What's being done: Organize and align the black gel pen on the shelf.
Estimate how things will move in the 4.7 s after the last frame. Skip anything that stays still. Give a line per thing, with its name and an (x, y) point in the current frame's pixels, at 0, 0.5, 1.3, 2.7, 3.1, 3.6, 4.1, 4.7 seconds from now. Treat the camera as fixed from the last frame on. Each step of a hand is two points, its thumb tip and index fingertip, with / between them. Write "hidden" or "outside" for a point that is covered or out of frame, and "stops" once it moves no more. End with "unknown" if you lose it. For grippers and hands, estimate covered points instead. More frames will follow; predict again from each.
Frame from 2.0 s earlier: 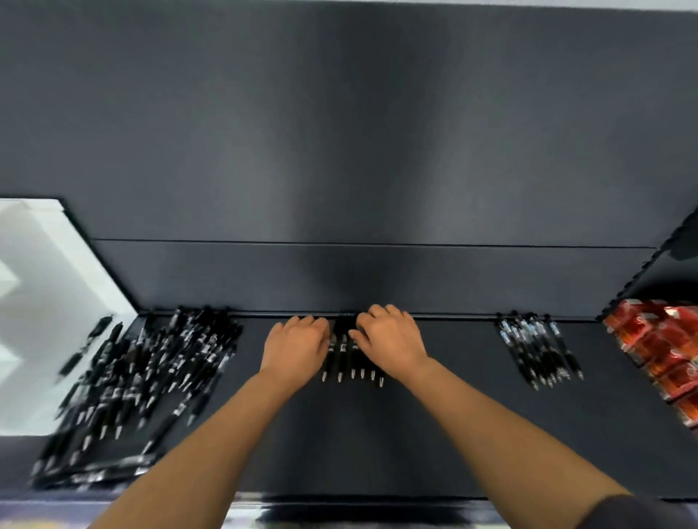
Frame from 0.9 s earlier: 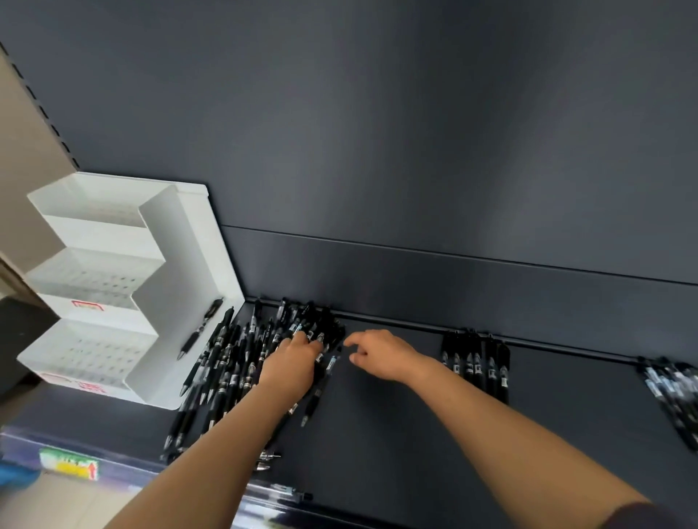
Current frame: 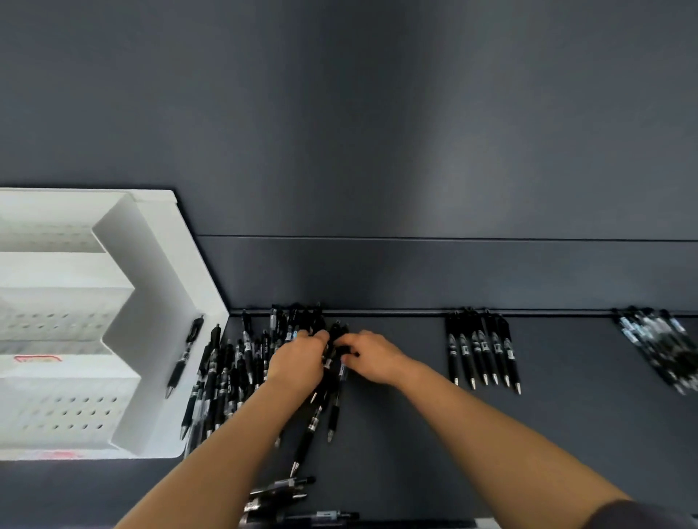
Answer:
slim clear-barrel gel pen: (337, 401) (337, 401) (358, 379) (487, 326) (448, 329) (378, 349) (358, 359) (377, 373)
black gel pen: (309, 434) (309, 434) (326, 405) (442, 360) (450, 357) stops
small bunch of black gel pens: hidden hidden hidden hidden (346, 352) (346, 352) (331, 349) (352, 357)
left hand: (313, 354)/(321, 341) (310, 358)/(320, 358) (323, 412)/(321, 377) (450, 346)/(436, 334) (430, 350)/(418, 334) (329, 346)/(327, 335) (333, 367)/(319, 348) (333, 368)/(330, 356)
right hand: (340, 355)/(333, 340) (351, 357)/(351, 359) (354, 386)/(361, 392) (495, 343)/(489, 342) (457, 347)/(453, 345) (376, 360)/(377, 347) (351, 368)/(360, 336) (373, 385)/(379, 380)

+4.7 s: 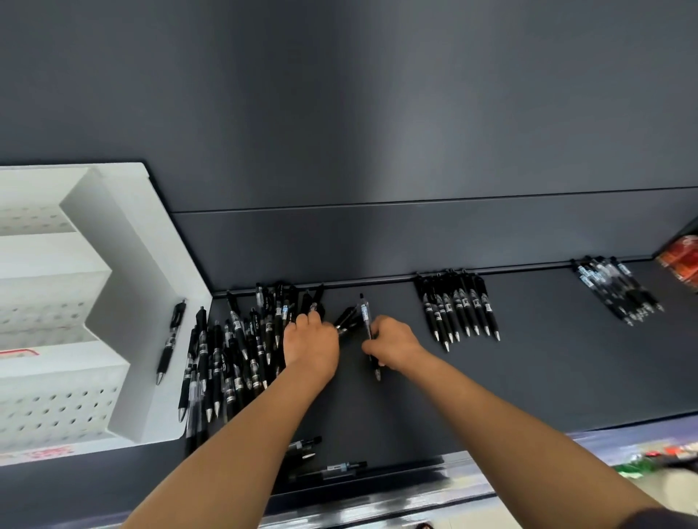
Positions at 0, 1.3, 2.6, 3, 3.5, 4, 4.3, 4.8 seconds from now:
slim clear-barrel gel pen: (370, 336) (377, 373) (390, 327) (489, 308) (510, 292) (576, 272) (585, 278) hidden
small bunch of black gel pens: (346, 322) (329, 414) (360, 311) (446, 282) (462, 290) hidden hidden hidden
left hand: (326, 337)/(321, 326) (304, 417)/(298, 402) (356, 324)/(351, 296) (440, 310)/(445, 279) (470, 315)/(463, 291) (550, 292)/(549, 280) (562, 288)/(563, 281) (570, 288)/(568, 278)
right hand: (366, 348)/(372, 343) (370, 376)/(376, 383) (392, 349)/(398, 342) (491, 320)/(486, 308) (524, 300)/(513, 290) (593, 279)/(586, 268) (614, 292)/(606, 271) (606, 284)/(599, 273)

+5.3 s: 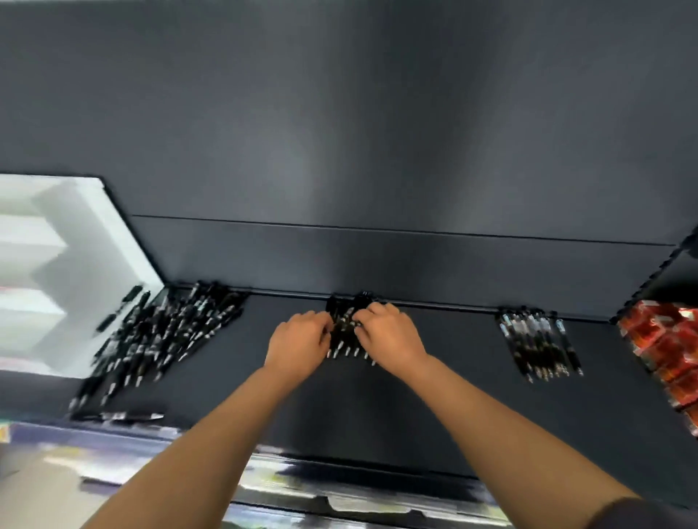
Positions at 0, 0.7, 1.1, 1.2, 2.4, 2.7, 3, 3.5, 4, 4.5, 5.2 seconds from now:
pair of black gel pens: hidden (207, 317) (231, 311) (237, 314) (210, 290) (270, 305) (305, 301) (330, 321) hidden hidden hidden
black gel pen: hidden hidden hidden hidden (237, 331) (309, 310) (358, 313) (376, 326) hidden hidden hidden
left hand: (326, 328)/(328, 323) (186, 329)/(196, 318) (213, 330)/(226, 311) (218, 332)/(227, 317) (202, 310)/(201, 305) (269, 318)/(270, 316) (303, 313)/(306, 315) (333, 318)/(334, 303) (334, 327)/(329, 308) (280, 317)/(279, 310) (185, 317)/(185, 302)
right hand: (355, 323)/(353, 314) (222, 322)/(225, 314) (230, 333)/(237, 323) (234, 333)/(240, 321) (231, 327)/(240, 295) (306, 313)/(321, 288) (361, 321)/(363, 319) (369, 315)/(377, 316) (368, 323)/(367, 313) (307, 306)/(309, 303) (205, 317)/(212, 313)

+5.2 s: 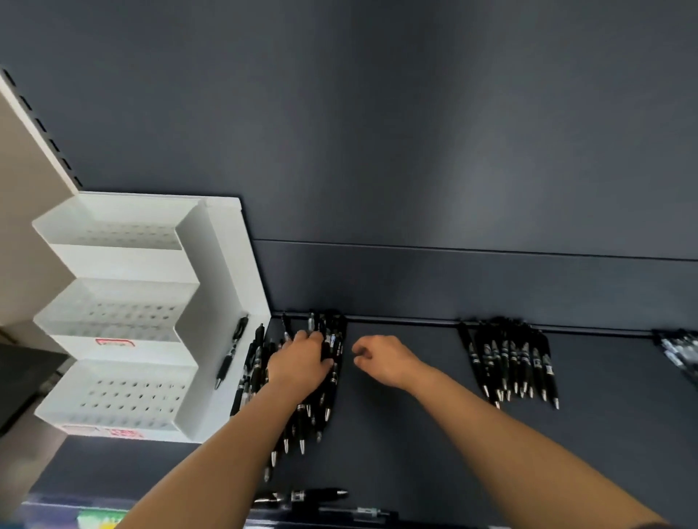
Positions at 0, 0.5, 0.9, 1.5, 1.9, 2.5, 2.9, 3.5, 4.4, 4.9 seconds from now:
black gel pen with silver band: hidden hidden hidden (324, 320) (315, 327) (359, 354) (392, 342) (506, 348) hidden hidden
slim clear-barrel gel pen: hidden hidden hidden (340, 349) (329, 345) (396, 359) (417, 357) (558, 352) (684, 354) (691, 378)
left hand: (330, 358)/(319, 338) (331, 364)/(317, 339) (343, 351)/(324, 333) (317, 338)/(311, 340) (309, 350)/(305, 344) (346, 373)/(346, 361) (377, 362)/(373, 355) (519, 353)/(503, 330) (627, 364)/(619, 352) (649, 362)/(643, 354)
right hand: (355, 357)/(352, 350) (346, 356)/(347, 349) (352, 351)/(348, 346) (344, 349)/(346, 351) (329, 352)/(338, 349) (389, 356)/(395, 355) (414, 354)/(415, 358) (566, 358)/(558, 344) outside outside

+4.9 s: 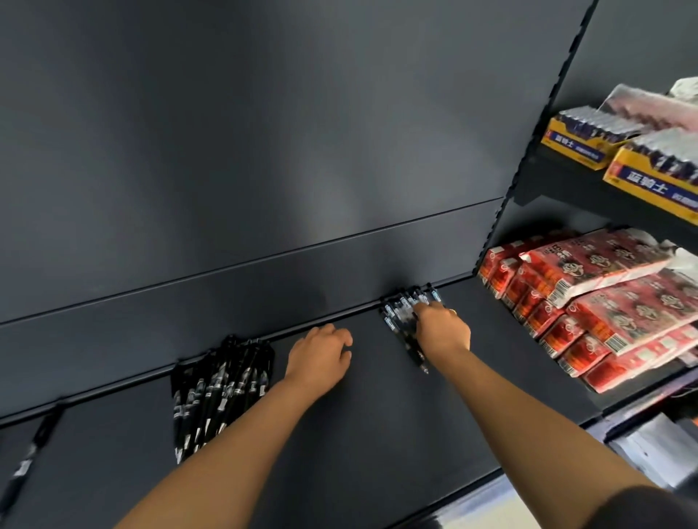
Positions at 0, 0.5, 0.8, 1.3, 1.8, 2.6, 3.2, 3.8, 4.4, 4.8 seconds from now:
black gel pen: (26, 464) (26, 464) (26, 464) (26, 464) (49, 458) (188, 378) (252, 379) hidden hidden hidden
black gel pen: hidden hidden hidden hidden outside (124, 414) (191, 401) hidden hidden hidden
left hand: (349, 344)/(350, 335) (297, 342)/(297, 335) (180, 376)/(182, 367) outside outside (120, 421)/(121, 424) (194, 405)/(192, 376) (77, 451)/(78, 450) outside outside
right hand: (435, 326)/(422, 314) (346, 315)/(348, 308) (219, 350)/(223, 339) (20, 472)/(28, 452) outside/(23, 483) (167, 404)/(181, 375) (243, 389)/(248, 380) (100, 431)/(106, 417) outside outside

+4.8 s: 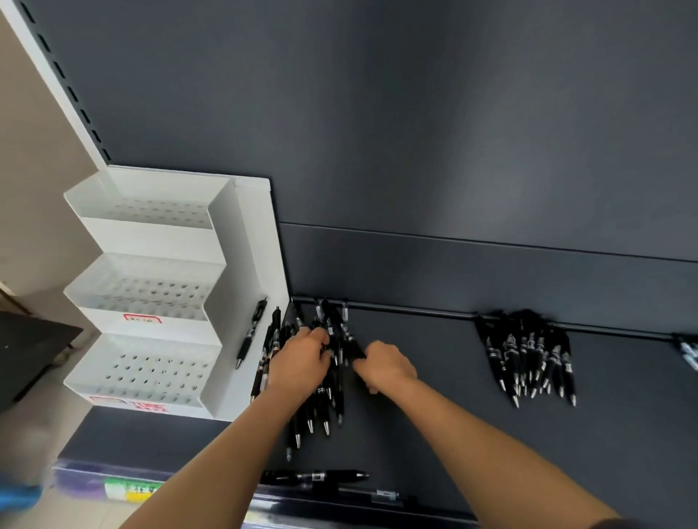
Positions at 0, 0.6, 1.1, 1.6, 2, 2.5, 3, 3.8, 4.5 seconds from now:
black gel pen: (353, 349) (380, 332) (377, 317) (383, 320) (467, 316) hidden hidden hidden hidden
slim clear-barrel gel pen: (346, 324) (346, 324) (352, 318) (421, 321) (500, 320) (647, 344) outside hidden hidden
left hand: (327, 346)/(327, 335) (353, 344)/(339, 328) (338, 329)/(340, 322) (395, 350)/(393, 338) (462, 348)/(466, 341) (554, 357)/(545, 341) outside/(690, 376) (636, 358)/(627, 346) (379, 344)/(375, 346)
right hand: (360, 360)/(365, 371) (373, 347)/(390, 338) (355, 339)/(357, 335) (419, 350)/(429, 343) (486, 345)/(492, 338) (611, 368)/(606, 353) outside (669, 354)/(661, 339) (399, 350)/(392, 339)

